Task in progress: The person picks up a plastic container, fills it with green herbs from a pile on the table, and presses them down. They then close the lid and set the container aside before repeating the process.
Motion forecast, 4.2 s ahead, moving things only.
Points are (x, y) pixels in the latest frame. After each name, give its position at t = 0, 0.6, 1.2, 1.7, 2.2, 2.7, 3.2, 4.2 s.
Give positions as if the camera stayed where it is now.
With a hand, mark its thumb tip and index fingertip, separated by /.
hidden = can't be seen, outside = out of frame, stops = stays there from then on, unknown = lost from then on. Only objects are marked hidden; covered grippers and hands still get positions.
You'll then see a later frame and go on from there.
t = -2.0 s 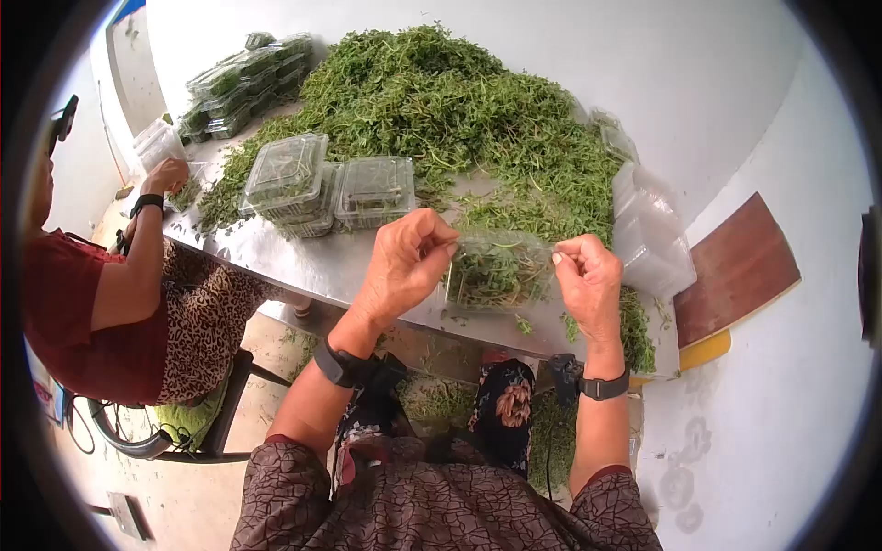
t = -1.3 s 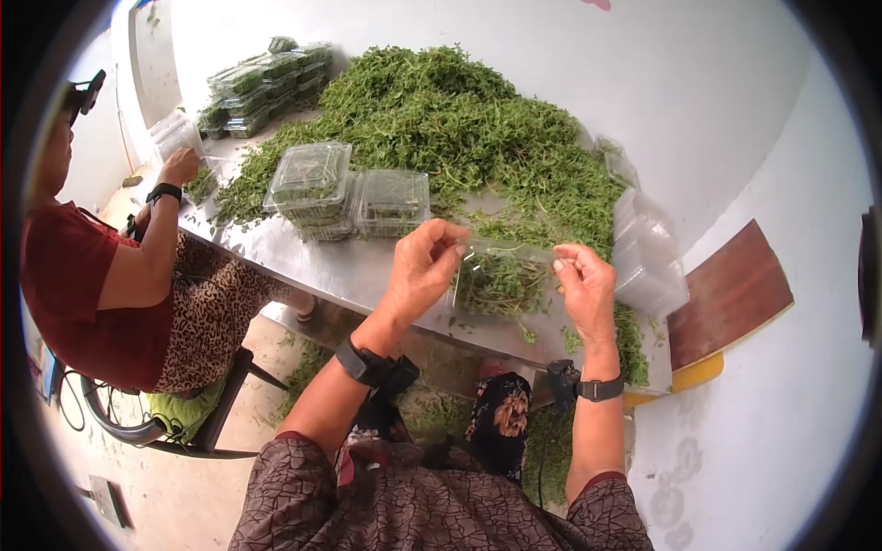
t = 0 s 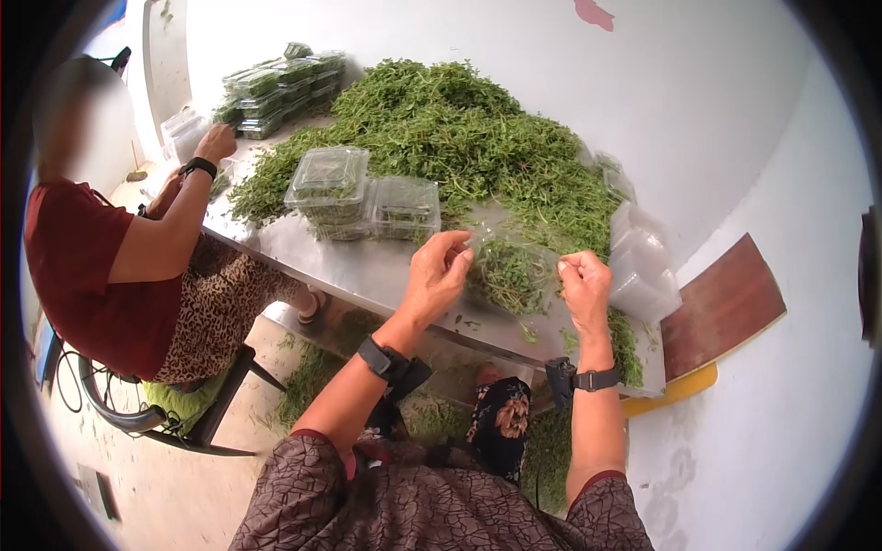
clear clamshell container packed with herbs: (513, 273) (515, 265) (516, 255) (506, 263) stops
left hand: (469, 252)/(467, 237) (475, 274)/(459, 238) (507, 277)/(499, 227) (485, 276)/(475, 235) (476, 270)/(464, 237) (476, 273)/(467, 242) (482, 278)/(473, 248) (484, 275)/(474, 246)
right hand: (559, 264)/(558, 265) (563, 279)/(560, 277) (535, 298)/(528, 312) (530, 298)/(520, 314) (545, 288)/(538, 278) (540, 294)/(531, 283) (543, 289)/(536, 285) (543, 282)/(537, 286)

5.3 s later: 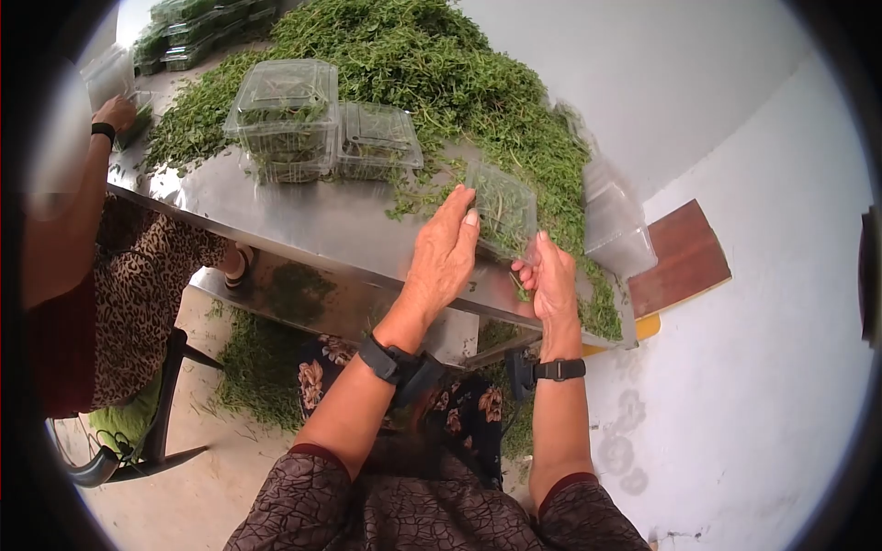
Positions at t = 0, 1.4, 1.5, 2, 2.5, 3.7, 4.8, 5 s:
clear clamshell container packed with herbs: (502, 211) (500, 217) (500, 217) (512, 207) (494, 215) (403, 116) (383, 104) (376, 96)
left hand: (471, 213)/(467, 190) (474, 208)/(460, 189) (473, 208)/(459, 188) (483, 218)/(468, 183) (475, 230)/(439, 185) (397, 113)/(372, 90) (395, 159)/(442, 116) (382, 151)/(434, 111)
right hand: (541, 229)/(523, 248) (539, 228)/(518, 245) (538, 229)/(518, 245) (539, 236)/(519, 238) (547, 249)/(529, 233) (498, 279)/(498, 271) (486, 287)/(499, 274) (486, 287)/(498, 272)

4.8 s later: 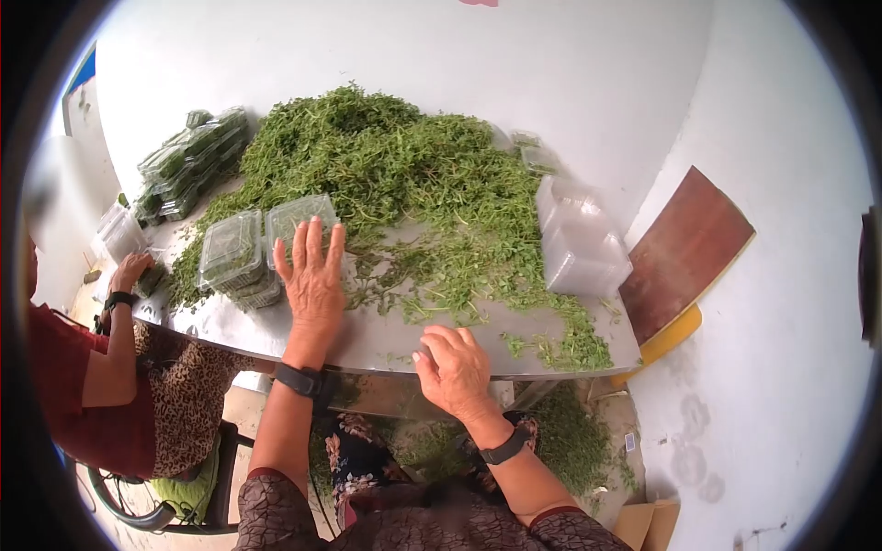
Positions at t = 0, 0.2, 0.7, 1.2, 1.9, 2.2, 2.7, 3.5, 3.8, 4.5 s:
left hand: (325, 268)/(337, 225) (313, 266)/(334, 222) (382, 320)/(383, 288) (386, 321)/(377, 296) (380, 319)/(369, 301) (380, 319)/(369, 303) (375, 318)/(369, 304) stops
right hand: (421, 355)/(427, 342) (421, 356)/(426, 341) (421, 355)/(425, 340) (421, 352)/(425, 339) (564, 248)/(570, 231) (559, 256)/(566, 251) (576, 259)/(572, 254) (575, 255)/(575, 251) (572, 256)/(572, 251) (582, 242)/(577, 238)

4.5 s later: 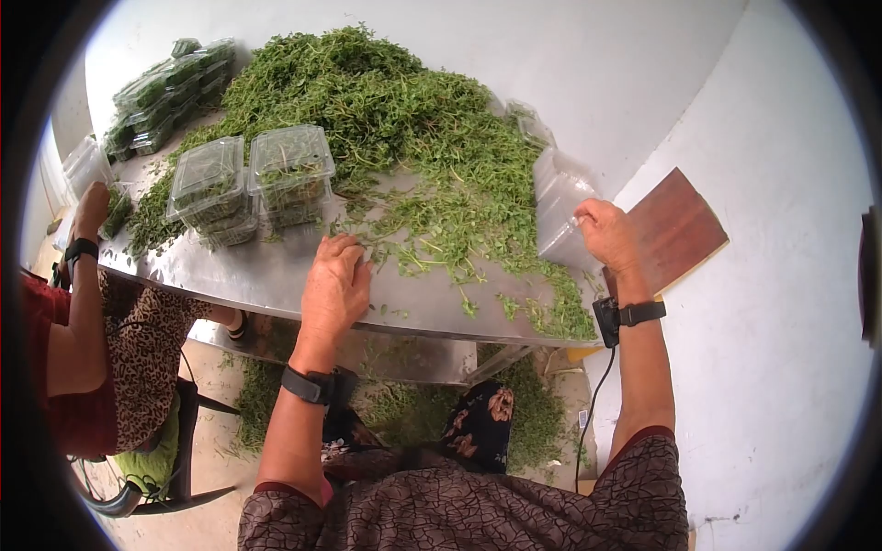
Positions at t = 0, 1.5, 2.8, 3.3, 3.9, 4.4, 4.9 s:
clear hinged plastic container: (568, 201) (570, 200) (564, 142) (473, 213) (468, 223) (474, 221) (480, 215)
right hand: (585, 216)/(579, 212) (596, 195)/(598, 194) (628, 181)/(629, 164) (500, 280)/(503, 266) (485, 283)/(489, 268) (481, 283)/(488, 269) (490, 278)/(493, 268)

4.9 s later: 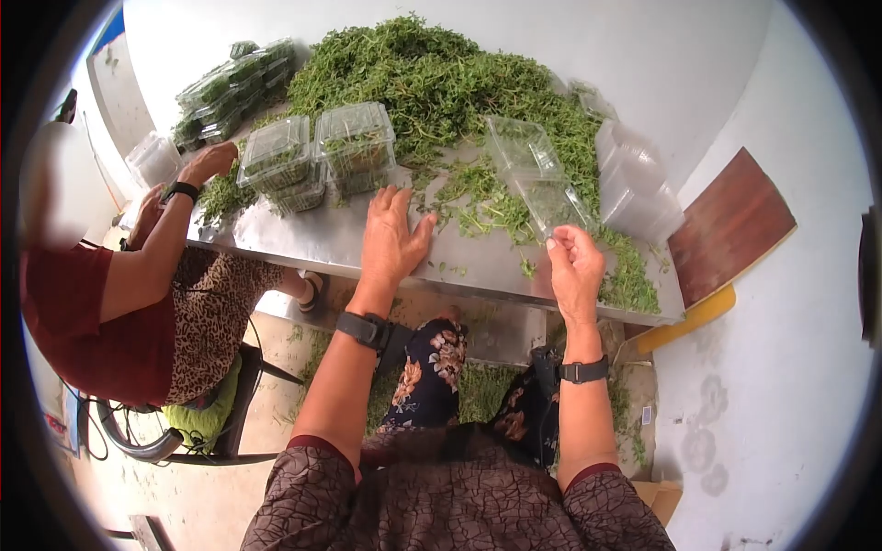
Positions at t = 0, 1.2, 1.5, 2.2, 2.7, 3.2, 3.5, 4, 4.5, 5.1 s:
clear hinged plastic container: (537, 179) (541, 176) (525, 180) (460, 211) (459, 230) (445, 176) (439, 177) (440, 178) (417, 188) (419, 190)
left hand: (428, 217)/(404, 191) (498, 228)/(499, 174) (494, 249)/(504, 181) (409, 235)/(415, 227) (407, 249)/(414, 244) (409, 220)/(380, 168) (432, 231)/(389, 172) (439, 233)/(386, 175) (417, 218)/(353, 182) (407, 223)/(349, 188)
right hand: (550, 242)/(553, 232) (564, 245)/(568, 235) (540, 248)/(549, 234) (557, 233)/(564, 214) (505, 237)/(516, 223) (486, 219)/(483, 221) (482, 222)/(484, 216) (452, 217)/(461, 203) (420, 245)/(413, 229) (519, 129)/(537, 98)

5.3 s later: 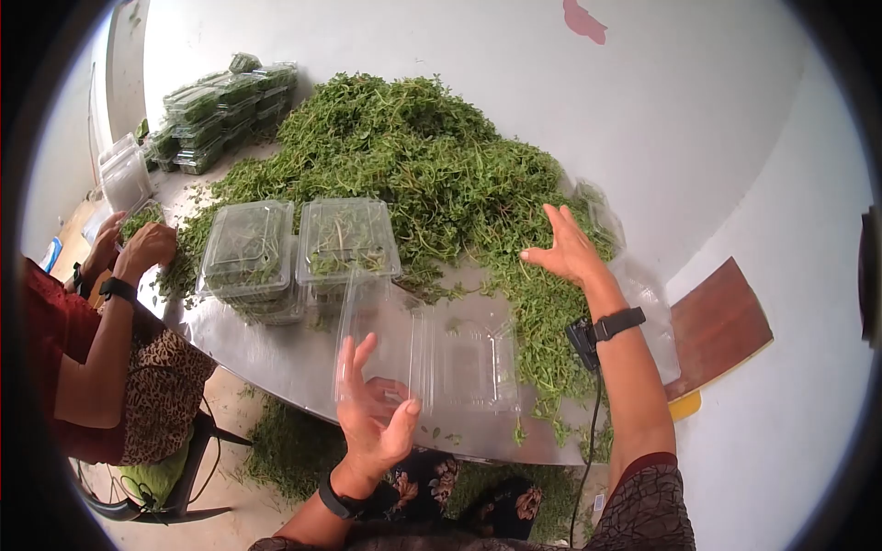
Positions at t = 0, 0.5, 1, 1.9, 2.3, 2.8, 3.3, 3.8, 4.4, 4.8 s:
clear hinged plastic container: (425, 351) (426, 355) (429, 355) (430, 366) (430, 365) (433, 366) stops
handful of green herbs: hidden hidden hidden hidden hidden hidden hidden (577, 308) (482, 366) (479, 374)
left hand: (416, 398)/(341, 337) (414, 407)/(334, 345) (411, 394)/(341, 337) (389, 381)/(344, 330) (390, 381)/(348, 332) (395, 382)/(350, 332) (395, 381)/(351, 333) (403, 383)/(347, 328) (406, 384)/(351, 328) (412, 390)/(355, 330)
right hand: (521, 257)/(548, 204) (492, 242)/(516, 195) (547, 237)/(540, 218) (543, 343)/(557, 294) (556, 337)/(554, 330) (531, 326)/(538, 273) (529, 326)/(519, 301) (587, 295)/(587, 281) (528, 342)/(533, 322) (522, 389)/(531, 361)

